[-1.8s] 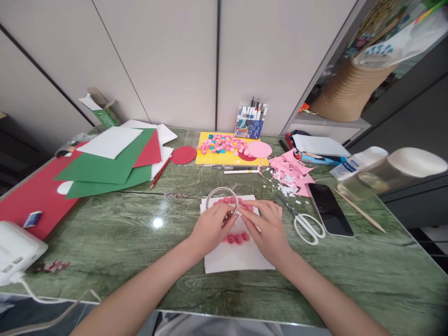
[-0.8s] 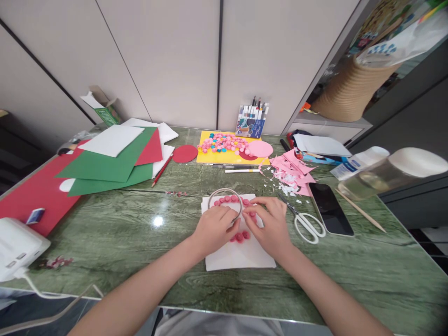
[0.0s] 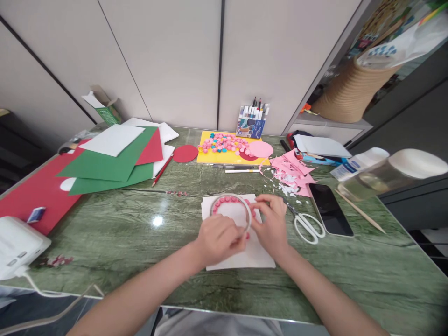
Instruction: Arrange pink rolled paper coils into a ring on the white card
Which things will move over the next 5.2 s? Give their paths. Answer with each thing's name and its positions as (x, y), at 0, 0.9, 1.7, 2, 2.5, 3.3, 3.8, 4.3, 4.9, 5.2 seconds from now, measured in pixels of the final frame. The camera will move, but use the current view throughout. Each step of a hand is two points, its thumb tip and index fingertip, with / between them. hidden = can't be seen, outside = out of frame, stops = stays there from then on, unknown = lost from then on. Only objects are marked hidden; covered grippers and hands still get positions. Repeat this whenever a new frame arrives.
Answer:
thin white tape roll: (230, 216) (193, 174) stops
small piece of white double-sided tape: hidden (240, 212) (239, 207) (239, 210) (240, 211) (242, 213) (240, 215) (243, 215) (253, 216) hidden
left hand: (242, 231)/(242, 234) (237, 209)/(242, 208) (236, 210)/(237, 206) (236, 210)/(236, 210) (236, 211)/(235, 213) (240, 217)/(238, 219) (237, 218)/(239, 219) (239, 218)/(243, 218) (224, 194)/(229, 190) (224, 154)/(222, 148)
right hand: (253, 208)/(252, 210) (246, 217)/(237, 207) (248, 218)/(236, 208) (248, 218)/(236, 210) (250, 217)/(239, 212) (249, 216)/(241, 211) (246, 216)/(244, 215) (249, 217)/(246, 218) (258, 218)/(255, 219) (264, 214)/(261, 215)

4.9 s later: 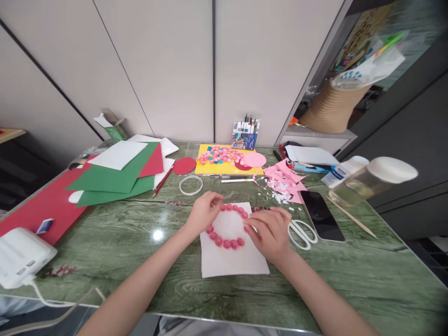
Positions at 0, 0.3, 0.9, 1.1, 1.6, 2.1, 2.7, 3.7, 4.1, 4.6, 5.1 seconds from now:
pink rolled paper coil: hidden hidden (211, 161) (227, 195) (240, 225) (239, 229) (231, 217) stops
small piece of white double-sided tape: (244, 221) hidden hidden hidden hidden hidden (239, 219) (235, 220) (235, 219) hidden hidden
left hand: (220, 202)/(225, 198) (220, 165)/(218, 160) (218, 164)/(216, 164) (228, 193)/(228, 197) (241, 224)/(245, 228) (241, 238)/(240, 232) (231, 218)/(232, 212) (235, 221)/(235, 213) stops
right hand: (249, 223)/(246, 224) (253, 219)/(251, 220) (255, 212)/(254, 214) (252, 213)/(251, 215) (239, 223)/(245, 209) (238, 227)/(248, 208) (246, 219)/(241, 220) (243, 221)/(235, 219) stops

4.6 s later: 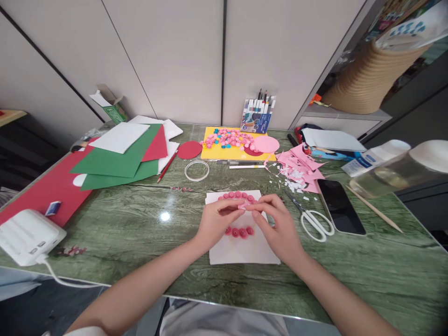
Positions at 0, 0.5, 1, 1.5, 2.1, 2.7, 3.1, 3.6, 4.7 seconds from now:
pink rolled paper coil: (242, 207) (243, 208) (243, 208) (242, 208) (242, 209) (240, 208) (242, 213) (242, 211) (242, 221)
left hand: (244, 212)/(245, 204) (245, 213)/(245, 205) (246, 213)/(246, 206) (245, 212)/(246, 205) (245, 213)/(246, 206) (242, 209)/(245, 204) (242, 216)/(247, 205) (244, 211)/(243, 206) (246, 225)/(242, 210)
right hand: (255, 211)/(245, 209) (256, 212)/(247, 211) (257, 212)/(247, 210) (256, 214)/(247, 209) (256, 215)/(247, 209) (254, 219)/(244, 210) (258, 213)/(250, 199) (255, 213)/(248, 199) (253, 213)/(247, 200)

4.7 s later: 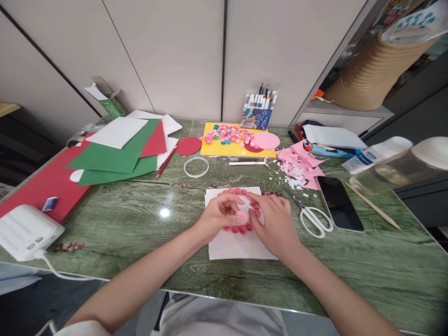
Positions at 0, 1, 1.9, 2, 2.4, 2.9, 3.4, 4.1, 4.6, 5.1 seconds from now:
pink rolled paper coil: (242, 217) (246, 217) (244, 275) (246, 276) (250, 229) (245, 232) (244, 286) (230, 197) (241, 214) (242, 209)
left hand: (246, 222)/(242, 206) (250, 220)/(247, 214) (248, 300)/(260, 268) (250, 302)/(261, 270) (255, 236)/(254, 229) (250, 240)/(248, 227) (251, 308)/(261, 288) (235, 198)/(234, 191) (244, 215)/(248, 196) (247, 214)/(242, 204)

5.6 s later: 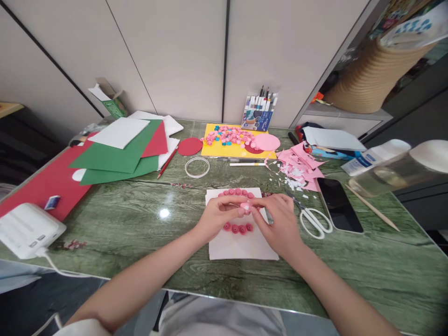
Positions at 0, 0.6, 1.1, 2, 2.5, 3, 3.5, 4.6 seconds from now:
pink rolled paper coil: (245, 208) (243, 206) (243, 208) (243, 207) (242, 206) (243, 205) (247, 210) (263, 210)
left hand: (247, 211)/(247, 202) (248, 211)/(247, 203) (246, 212)/(246, 204) (247, 213)/(247, 205) (246, 209)/(244, 201) (244, 209)/(245, 202) (244, 215)/(254, 212) (244, 222)/(253, 219)
right hand: (253, 209)/(251, 207) (250, 210)/(249, 208) (249, 210)/(249, 210) (249, 210)/(249, 211) (253, 209)/(253, 214) (303, 180)/(301, 175) (259, 209)/(259, 213) (265, 210)/(268, 216)

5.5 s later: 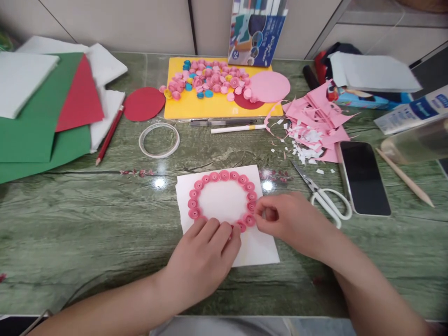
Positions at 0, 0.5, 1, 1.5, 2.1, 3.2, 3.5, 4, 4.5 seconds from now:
thin white tape roll: (159, 141) (159, 141) (159, 141) (159, 141) (159, 141) (159, 141) (159, 141) (158, 142) (200, 183)
left hand: (225, 241)/(236, 231) (229, 241)/(245, 222) (230, 241)/(247, 221) (246, 251)/(248, 220) (241, 245)/(249, 213) (168, 175)/(166, 165) (165, 173)/(170, 167) (159, 163)/(161, 155) (210, 215)/(200, 218)
right hand: (258, 217)/(264, 226) (258, 215)/(263, 223) (259, 210)/(263, 219) (269, 193)/(277, 205) (271, 188)/(277, 198) (246, 217)/(267, 217) (247, 216)/(264, 207) (248, 217)/(264, 204) (251, 224)/(239, 188)

